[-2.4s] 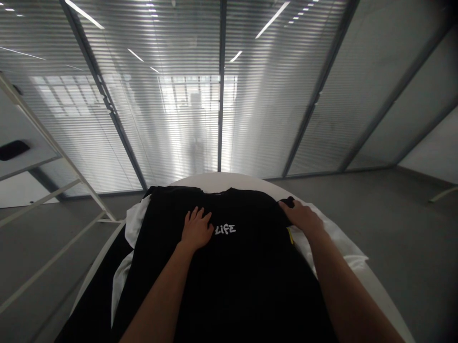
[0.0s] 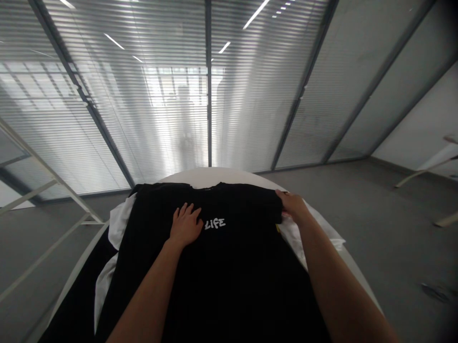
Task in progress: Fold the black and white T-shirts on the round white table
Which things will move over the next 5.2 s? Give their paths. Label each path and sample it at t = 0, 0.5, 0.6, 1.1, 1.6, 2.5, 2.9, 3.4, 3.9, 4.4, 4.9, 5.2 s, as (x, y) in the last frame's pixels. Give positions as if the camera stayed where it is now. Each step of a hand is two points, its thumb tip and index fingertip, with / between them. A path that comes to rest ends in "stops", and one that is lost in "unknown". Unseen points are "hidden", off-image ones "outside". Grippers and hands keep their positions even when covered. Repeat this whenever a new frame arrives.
right hand: (277, 190)/(275, 196) (276, 193)/(282, 183) (275, 196)/(280, 179) (242, 223)/(225, 210) (232, 207)/(232, 192) (232, 203)/(232, 193) (226, 199)/(230, 189) (229, 196)/(233, 189) (248, 204)/(248, 197) (257, 215)/(257, 208) (256, 216)/(250, 208) (251, 218)/(243, 208)

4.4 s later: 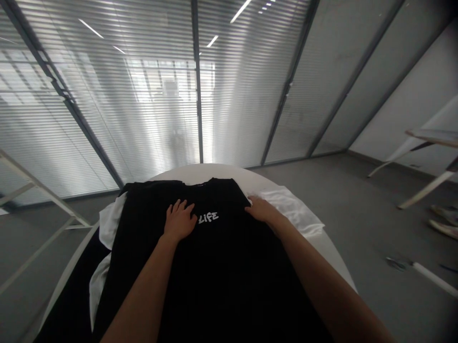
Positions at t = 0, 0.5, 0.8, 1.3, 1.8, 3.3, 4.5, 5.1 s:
black T-shirt with white and yellow print: (215, 254) (216, 254) (218, 254) (227, 251) (229, 248) (177, 270) (188, 329) outside
right hand: (247, 208)/(247, 201) (247, 208)/(241, 201) (242, 211)/(235, 202) (241, 221)/(237, 217) (244, 221)/(238, 218) (164, 250)/(156, 243) outside/(235, 307) outside/(263, 335)

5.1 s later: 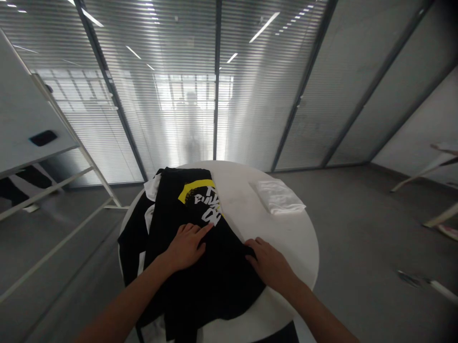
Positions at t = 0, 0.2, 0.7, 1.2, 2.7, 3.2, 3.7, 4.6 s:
black T-shirt with white and yellow print: (201, 242) (201, 244) (199, 243) (201, 243) (224, 235) stops
left hand: (203, 245)/(212, 227) (206, 244)/(213, 234) (194, 254)/(209, 247) (169, 271)/(187, 263) (210, 192)/(209, 190) (210, 195)/(210, 193) unknown
right hand: (251, 256)/(245, 248) (253, 252)/(246, 247) (223, 295)/(210, 290) (206, 300)/(194, 295) (246, 202)/(245, 203) (235, 192)/(235, 189) (237, 190)/(235, 187) (232, 187)/(236, 189)

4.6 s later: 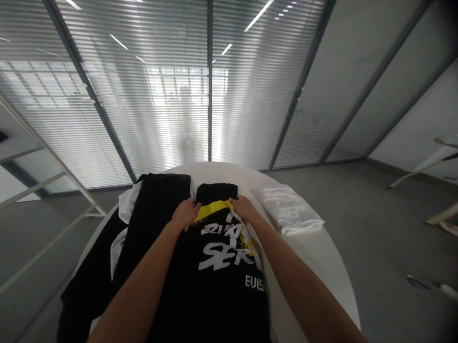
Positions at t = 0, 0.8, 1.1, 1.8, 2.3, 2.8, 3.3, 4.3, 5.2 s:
left hand: (201, 204)/(198, 203) (200, 198)/(194, 204) (202, 196)/(200, 197) (200, 197)/(201, 188) (200, 198)/(197, 190) (201, 197)/(199, 187) (199, 193)/(197, 189) (196, 191)/(194, 189) (196, 190)/(195, 188)
right hand: (230, 198)/(235, 199) (225, 198)/(225, 193) (226, 193)/(228, 191) (233, 191)/(239, 180) (232, 190)/(236, 176) (235, 187)/(235, 181) (245, 178)/(242, 182) (246, 183)/(243, 185) (232, 195)/(246, 185)

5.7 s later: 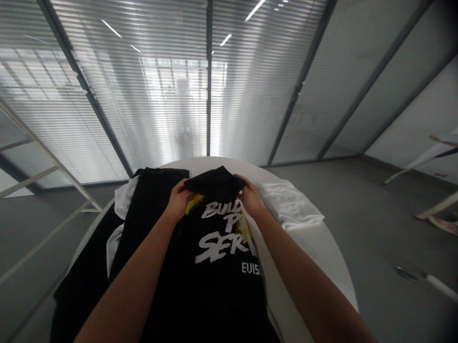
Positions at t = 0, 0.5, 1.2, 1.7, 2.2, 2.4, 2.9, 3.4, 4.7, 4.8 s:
left hand: (197, 189)/(193, 188) (199, 197)/(198, 195) (196, 196)/(197, 191) (202, 200)/(202, 193) (202, 199)/(201, 191) (201, 199)/(201, 191) (202, 203)/(201, 192) stops
right hand: (237, 183)/(237, 180) (243, 183)/(236, 188) (233, 192)/(236, 188) (233, 199)/(234, 190) (232, 197)/(233, 192) (233, 197)/(234, 186) (229, 215)/(221, 212) (232, 210)/(232, 214) (232, 195)/(237, 192) (233, 196)/(236, 194)

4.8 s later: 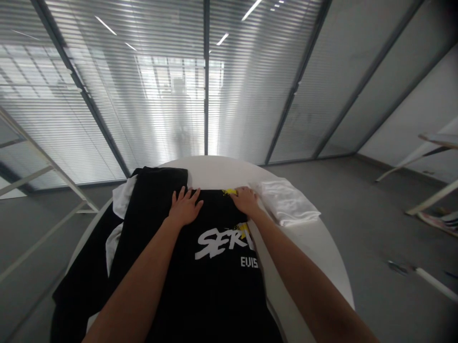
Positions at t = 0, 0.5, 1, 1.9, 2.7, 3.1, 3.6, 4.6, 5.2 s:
black T-shirt with white and yellow print: (213, 257) (212, 256) (213, 256) (212, 252) (212, 251) (214, 245) (213, 249) (216, 259) (216, 260)
left hand: (202, 201)/(200, 189) (196, 194)/(192, 183) (198, 196)/(197, 194) (199, 190)/(198, 192) (197, 185)/(193, 188) (195, 183)/(194, 183) (192, 193)/(192, 188) (212, 207)/(207, 195) (204, 209)/(200, 200)
right hand: (232, 194)/(235, 192) (235, 185)/(237, 183) (235, 183)/(236, 182) (235, 186)/(236, 176) (234, 183)/(234, 181) (236, 179)/(236, 179) (240, 190)/(235, 185) (219, 201)/(220, 192) (229, 208)/(224, 199)

